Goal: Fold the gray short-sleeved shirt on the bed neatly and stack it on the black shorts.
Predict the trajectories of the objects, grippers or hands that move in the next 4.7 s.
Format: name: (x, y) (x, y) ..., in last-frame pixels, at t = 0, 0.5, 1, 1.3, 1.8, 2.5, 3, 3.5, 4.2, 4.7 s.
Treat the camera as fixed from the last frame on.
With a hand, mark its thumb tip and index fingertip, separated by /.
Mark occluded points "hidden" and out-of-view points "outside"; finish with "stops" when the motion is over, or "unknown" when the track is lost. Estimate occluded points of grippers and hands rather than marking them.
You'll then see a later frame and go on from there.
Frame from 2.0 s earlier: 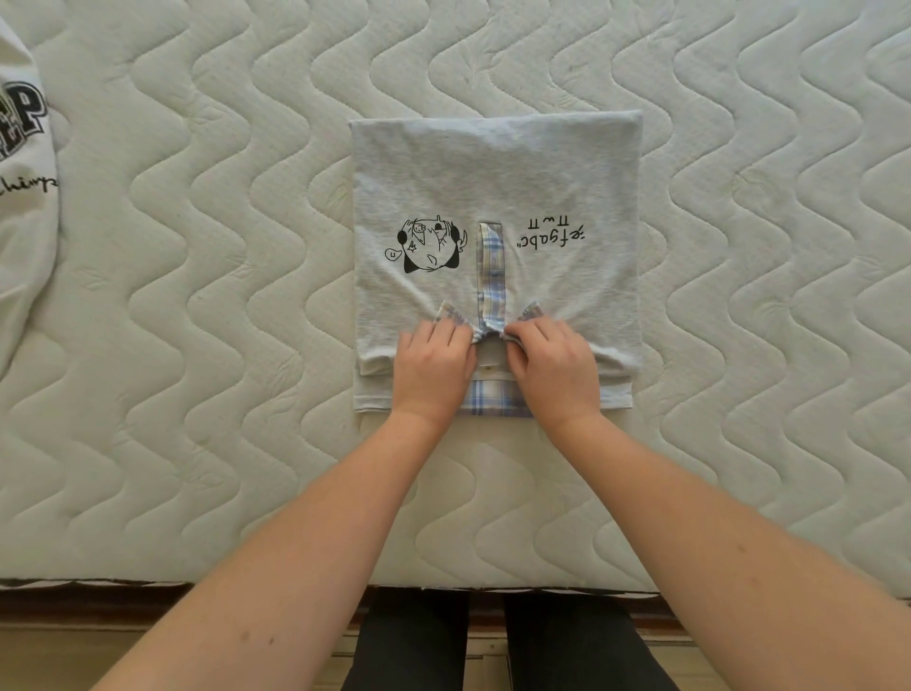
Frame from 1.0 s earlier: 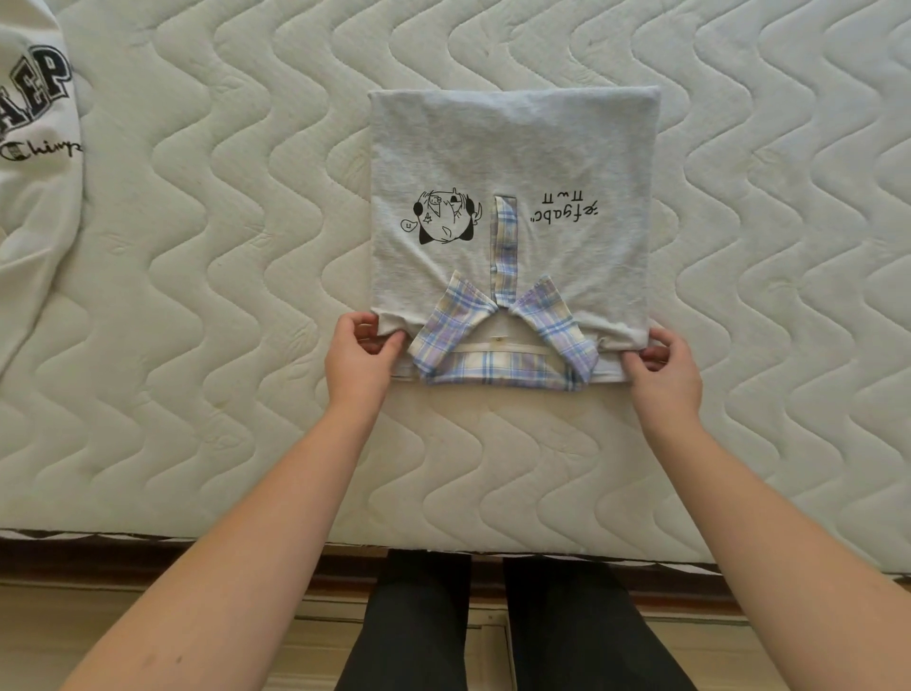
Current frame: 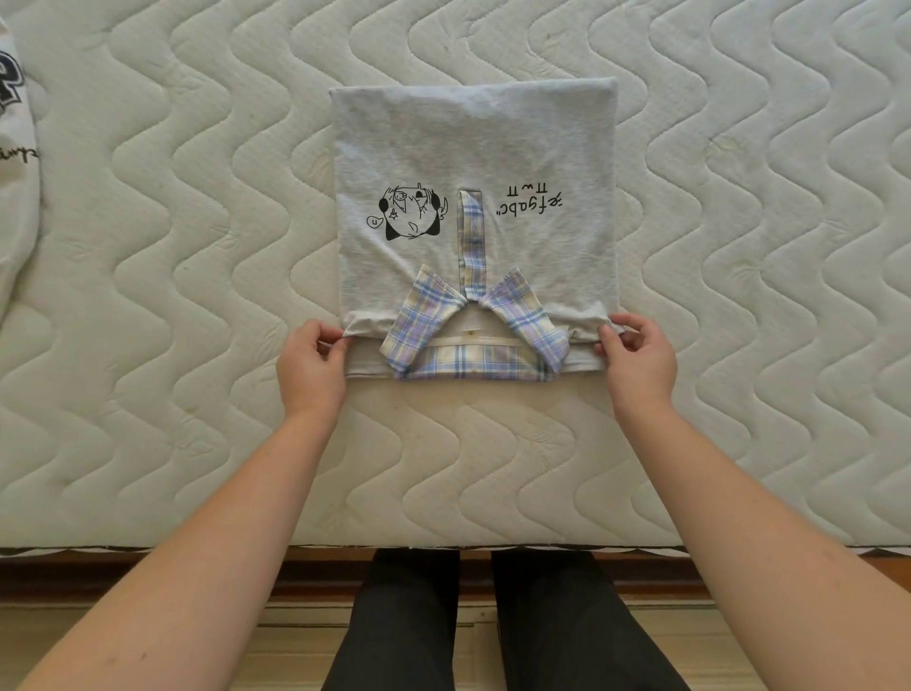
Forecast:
gray short-sleeved shirt with plaid collar: (475, 228) (475, 228) (475, 228) (474, 227) (490, 237) (607, 280) (614, 294) (614, 294) (626, 309) (733, 371)
left hand: (344, 340)/(342, 342) (358, 343)/(357, 326) (354, 319)/(343, 325) (370, 318)/(361, 326) (422, 352)/(426, 360) (682, 392)/(677, 400) (661, 361)/(646, 394) (714, 291)/(728, 254) (713, 319)/(706, 297) (767, 318)/(713, 335)
right hand: (604, 327)/(609, 319) (596, 318)/(616, 311) (604, 304)/(619, 311) (587, 302)/(592, 315) (588, 326)/(577, 331) (734, 297)/(733, 298) (762, 357)/(756, 357) (652, 403)/(644, 399) (680, 396)/(640, 399) (780, 430)/(754, 409)

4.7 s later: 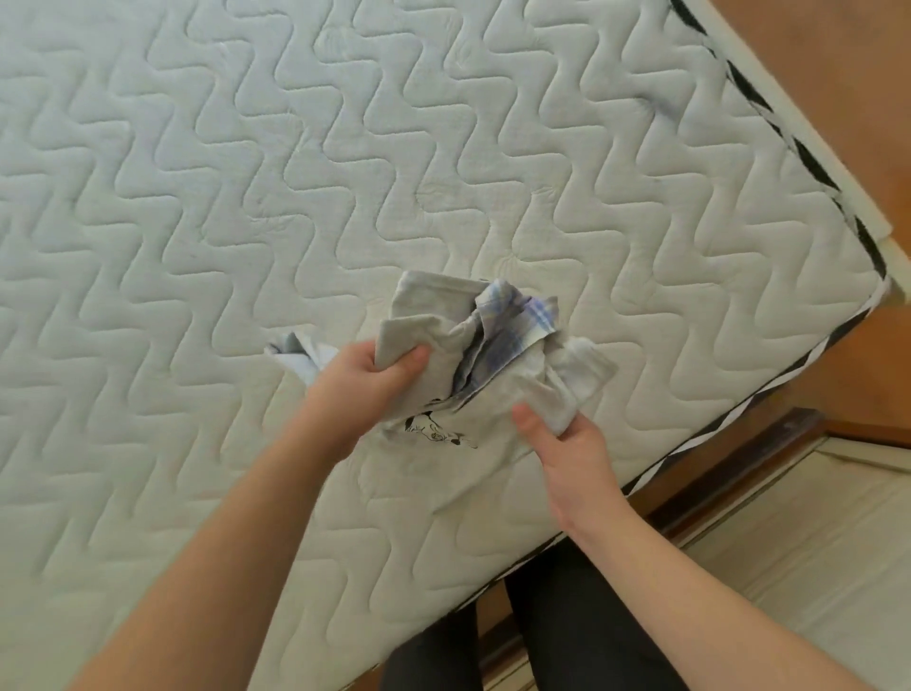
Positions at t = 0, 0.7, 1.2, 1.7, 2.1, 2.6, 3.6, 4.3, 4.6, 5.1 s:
gray short-sleeved shirt with plaid collar: (453, 388) outside hidden hidden hidden hidden hidden hidden hidden hidden
left hand: (428, 350)/(428, 369) outside unknown

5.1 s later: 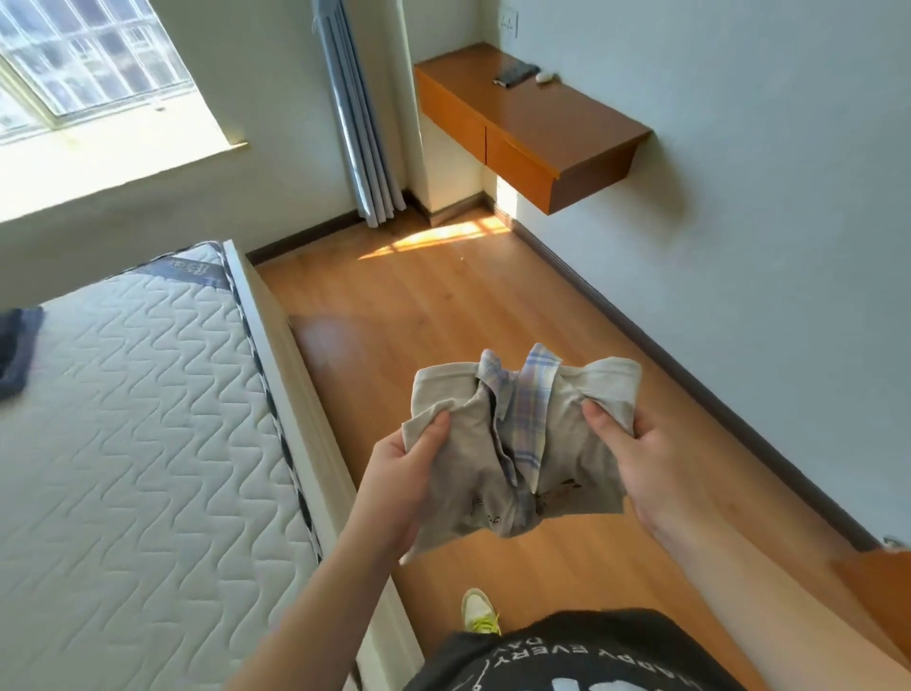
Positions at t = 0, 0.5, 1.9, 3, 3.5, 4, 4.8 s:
gray short-sleeved shirt with plaid collar: (518, 456) (465, 273) (252, 119) (151, 129) (125, 150) (125, 188) (114, 257)
left hand: (454, 412)/(462, 431) (412, 253)/(423, 269) (213, 126)/(227, 143) (127, 152)/(132, 156) (112, 176)/(112, 174) (111, 215)/(111, 217) (84, 295)/(85, 298)
right hand: (584, 399)/(576, 397) (506, 221)/(499, 239) (263, 98)/(262, 104) (154, 114)/(158, 123) (124, 144)/(127, 152) (115, 184)/(118, 192) (97, 253)/(101, 255)

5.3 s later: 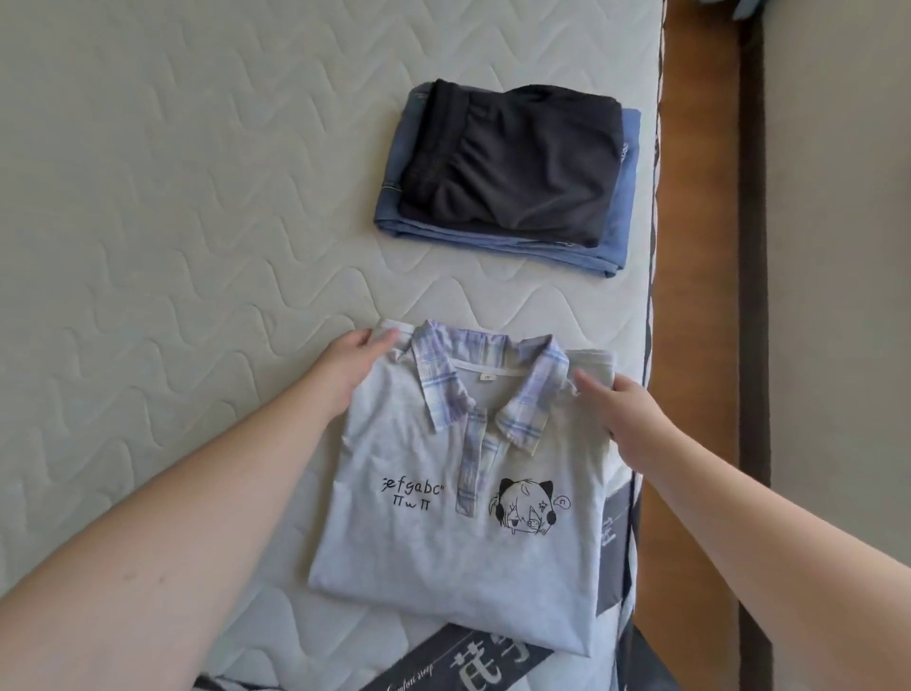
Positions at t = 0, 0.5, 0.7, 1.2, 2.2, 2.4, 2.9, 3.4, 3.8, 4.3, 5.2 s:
gray short-sleeved shirt with plaid collar: (473, 487) (470, 434) (471, 414) stops
left hand: (396, 333)/(397, 337) (382, 278)/(382, 287) (388, 250)/(384, 260) (388, 319)/(376, 336) (395, 479)/(384, 443) (435, 461)/(420, 421) (412, 478)/(385, 433) (451, 337)/(430, 294) (452, 329)/(433, 291) (429, 268)/(423, 268) (422, 373)/(405, 335)
right hand: (573, 376)/(572, 381) (598, 318)/(591, 336) (599, 290)/(597, 310) (584, 345)/(601, 368) (529, 519)/(557, 481) (468, 478)/(480, 434) (505, 482)/(545, 438) (500, 343)/(536, 300) (490, 336)/(534, 296) (553, 281)/(558, 285) (532, 360)/(577, 325)

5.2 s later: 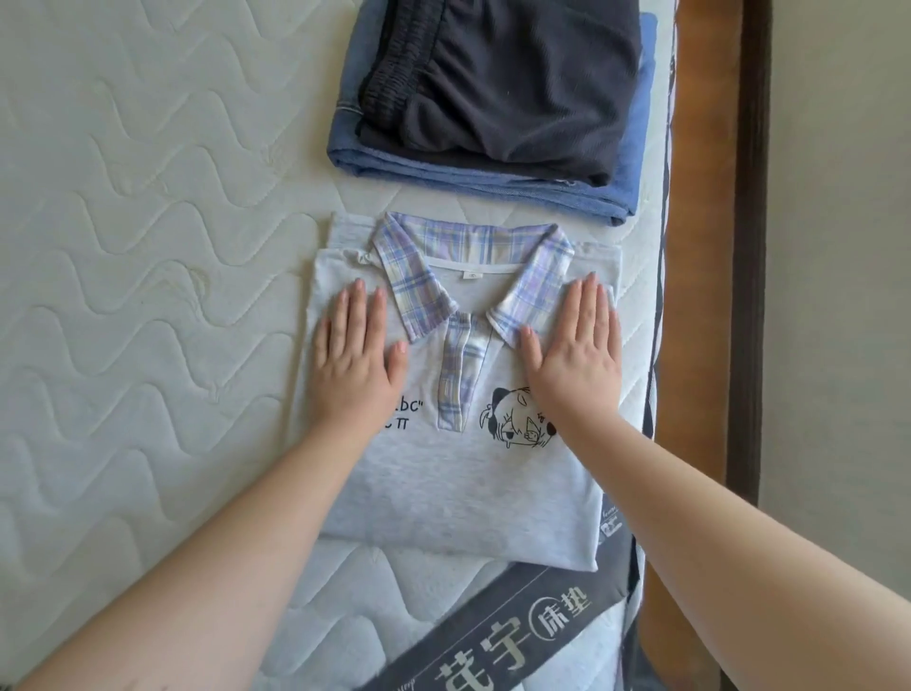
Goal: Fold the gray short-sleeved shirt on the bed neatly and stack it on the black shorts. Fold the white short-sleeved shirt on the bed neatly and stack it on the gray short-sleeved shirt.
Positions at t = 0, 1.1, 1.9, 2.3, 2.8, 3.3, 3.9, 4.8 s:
left hand: (394, 344)/(372, 299) outside unknown
right hand: (527, 326)/(579, 284) outside unknown

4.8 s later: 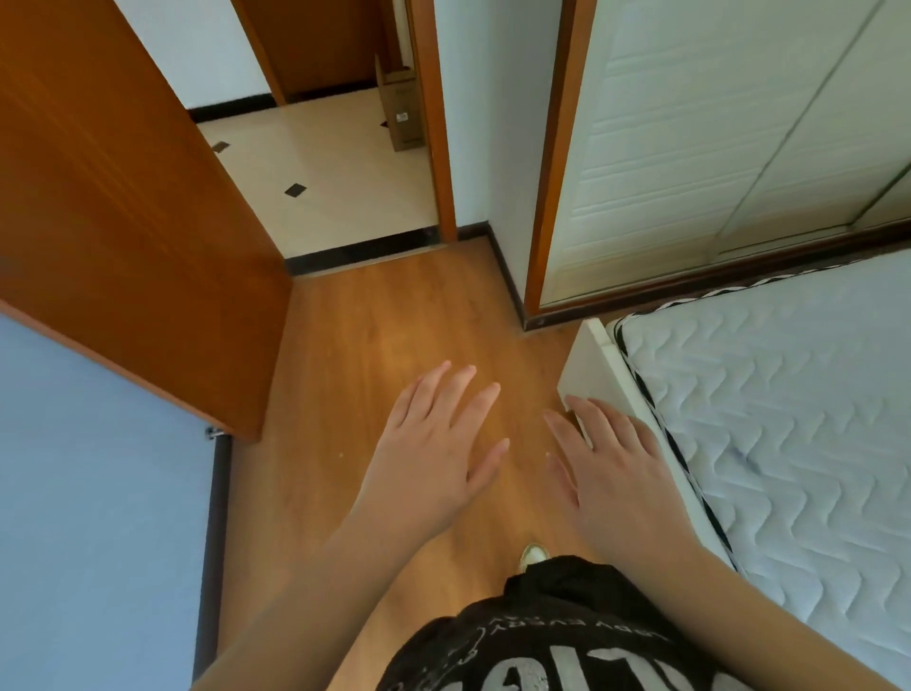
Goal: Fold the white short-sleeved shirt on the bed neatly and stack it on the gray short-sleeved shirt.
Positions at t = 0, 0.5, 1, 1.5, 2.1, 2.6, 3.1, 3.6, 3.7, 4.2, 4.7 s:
left hand: (501, 437)/(484, 391) (458, 268)/(454, 253) (476, 184)/(482, 174) (587, 124)/(596, 122) (663, 83)/(675, 91) (764, 87)/(780, 84) (910, 53)/outside outside outside outside outside
right hand: (558, 456)/(560, 423) (494, 274)/(504, 266) (502, 202)/(520, 193) (606, 146)/(621, 146) (674, 117)/(694, 113) (769, 105)/(788, 108) outside outside outside outside outside

